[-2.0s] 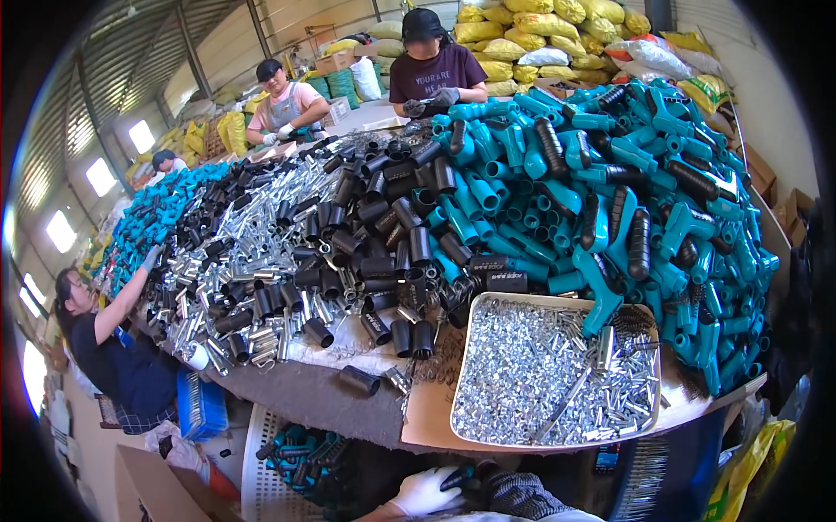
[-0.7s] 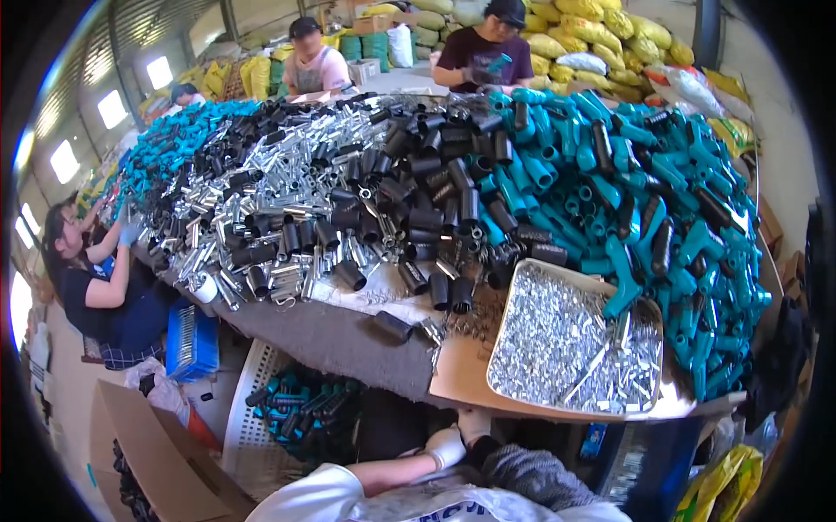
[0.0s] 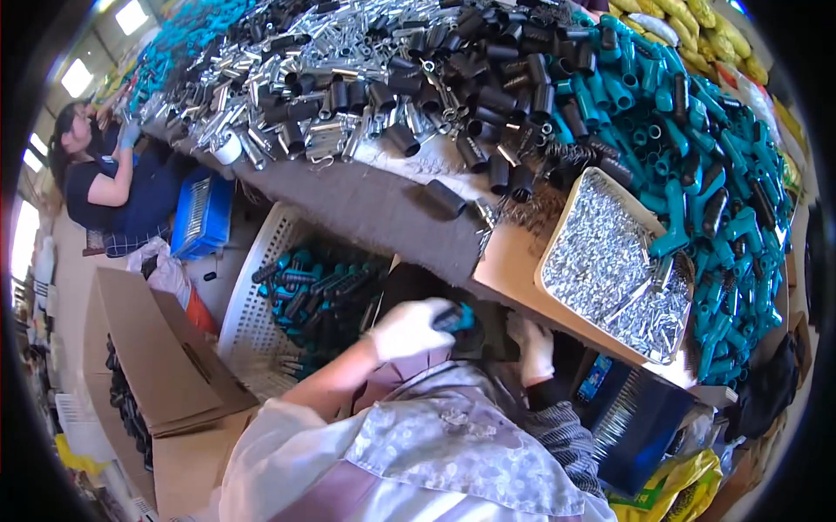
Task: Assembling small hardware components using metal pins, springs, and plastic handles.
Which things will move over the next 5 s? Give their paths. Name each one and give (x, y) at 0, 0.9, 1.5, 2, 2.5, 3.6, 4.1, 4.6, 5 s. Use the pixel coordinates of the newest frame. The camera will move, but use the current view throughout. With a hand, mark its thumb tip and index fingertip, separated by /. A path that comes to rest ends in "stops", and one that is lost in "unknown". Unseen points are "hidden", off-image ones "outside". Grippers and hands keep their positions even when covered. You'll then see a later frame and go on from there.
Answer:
assembled teal and black tool: (453, 318) (299, 268) hidden hidden hidden hidden hidden hidden hidden
silver metal barrel body: hidden hidden hidden hidden hidden (411, 276) (447, 337) (449, 304) (405, 309)
left hand: (444, 343)/(443, 314) (309, 292)/(313, 279) (409, 271)/(421, 255) (421, 121)/(417, 118) (390, 76)/(390, 76) (426, 242)/(422, 248) (463, 310)/(470, 287) (452, 345)/(461, 265) (402, 312)/(393, 245)
right hand: (518, 316)/(513, 309) (527, 339)/(518, 333) (474, 298)/(463, 286) (470, 270)/(460, 259) (468, 270)/(457, 258) (450, 289)/(460, 254) (429, 346)/(449, 327) (436, 319)/(450, 297) (439, 151)/(445, 143)

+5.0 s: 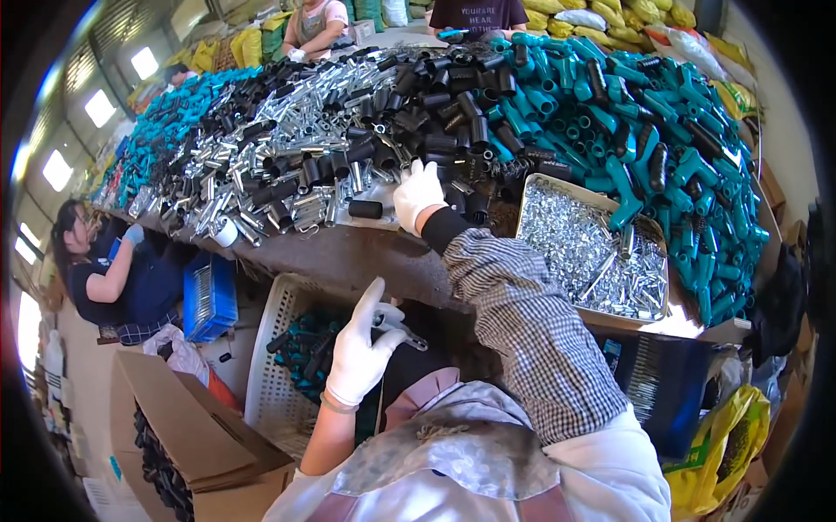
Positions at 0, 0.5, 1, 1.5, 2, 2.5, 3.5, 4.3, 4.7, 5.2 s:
silver metal barrel body: (400, 331) (385, 311) (503, 367) (515, 389) (495, 382) (496, 378) (447, 322) (482, 362) (490, 366) (496, 362)
small coil spring: hidden (468, 336) hidden hidden hidden hidden (466, 294) hidden hidden hidden
long metal pin: hidden hidden hidden hidden hidden hidden (485, 354) (530, 348) (532, 351) hidden
left hand: (398, 336)/(377, 281) (370, 302)/(355, 272) (491, 371)/(494, 349) (520, 402)/(521, 387) (495, 392)/(490, 374) (491, 389)/(488, 372) (448, 338)/(440, 321) (475, 373)/(476, 350) (476, 380)/(479, 363) (486, 375)/(486, 356)
right hand: (401, 198)/(405, 191) (485, 342)/(477, 329) (534, 358)/(508, 364) (531, 375)/(518, 369) (627, 410)/(628, 409) (628, 412)/(630, 409) (487, 362)/(482, 354) (527, 356)/(523, 348) (524, 361)/(522, 343) (535, 337)/(505, 328)

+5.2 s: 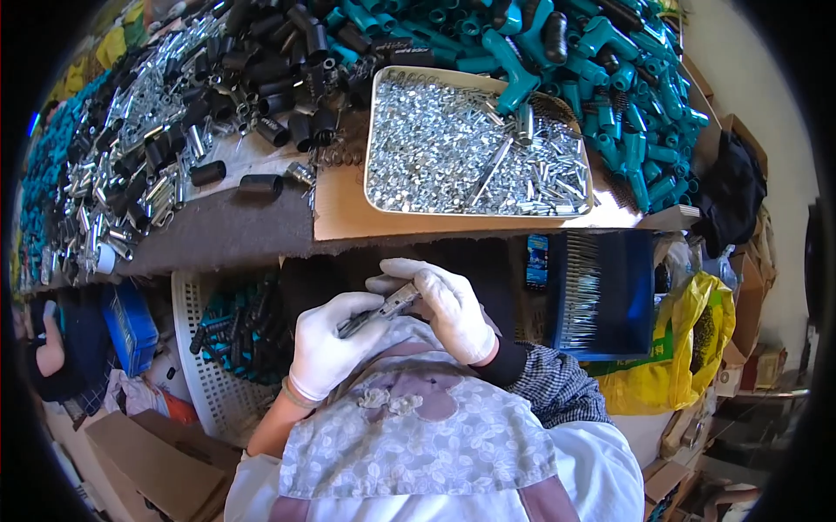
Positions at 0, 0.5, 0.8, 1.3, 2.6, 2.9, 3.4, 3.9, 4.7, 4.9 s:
silver metal barrel body: (385, 309) (370, 310) (371, 312) (380, 310) (410, 301) (414, 303) (419, 304) (419, 304) (416, 302) (408, 311)
left hand: (380, 326)/(374, 303) (358, 327)/(355, 312) (363, 329)/(360, 314) (373, 329)/(369, 311) (406, 314)/(404, 298) (406, 316)/(406, 300) (410, 317)/(409, 299) (410, 317)/(409, 298) (405, 321)/(405, 304) (402, 325)/(401, 309)
right hand: (422, 270)/(386, 264) (601, 173)/(595, 164) (635, 174)/(635, 169) (513, 105)/(510, 100) (504, 114)/(505, 106) (502, 115)/(503, 108) (503, 115)/(504, 109) (503, 114)/(503, 109) (500, 107)/(501, 104) (502, 115)/(504, 110)

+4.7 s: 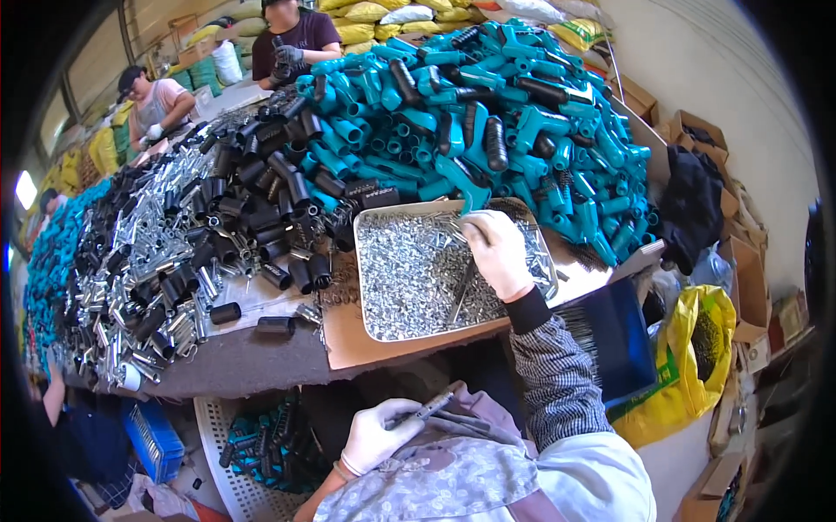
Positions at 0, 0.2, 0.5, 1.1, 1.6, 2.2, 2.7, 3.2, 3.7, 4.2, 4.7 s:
silver metal barrel body: (428, 407) (423, 416) (424, 416) (427, 421) (424, 421) (409, 421) (418, 422) (414, 414) (406, 405) (388, 407) (396, 417)
teal plastic handle: hidden hidden hidden hidden hidden hidden hidden (430, 207) (469, 348) (441, 383) (437, 382)
left hand: (422, 424)/(420, 410) (420, 428)/(417, 415) (416, 430)/(413, 416) (418, 436)/(415, 420) (418, 436)/(414, 420) (406, 435)/(401, 420) (413, 436)/(407, 421) (410, 427)/(408, 412) (401, 421)/(394, 404) (382, 428)/(373, 407) (391, 435)/(383, 417)
right hand: (468, 229)/(469, 226) (471, 235)/(472, 231) (470, 233)/(470, 227) (469, 237)/(469, 232) (464, 236)/(466, 233) (449, 186)/(448, 179) (444, 196)/(433, 179) (443, 246)/(431, 205) (466, 377)/(455, 354) (438, 414)/(428, 378) (442, 409)/(428, 387)

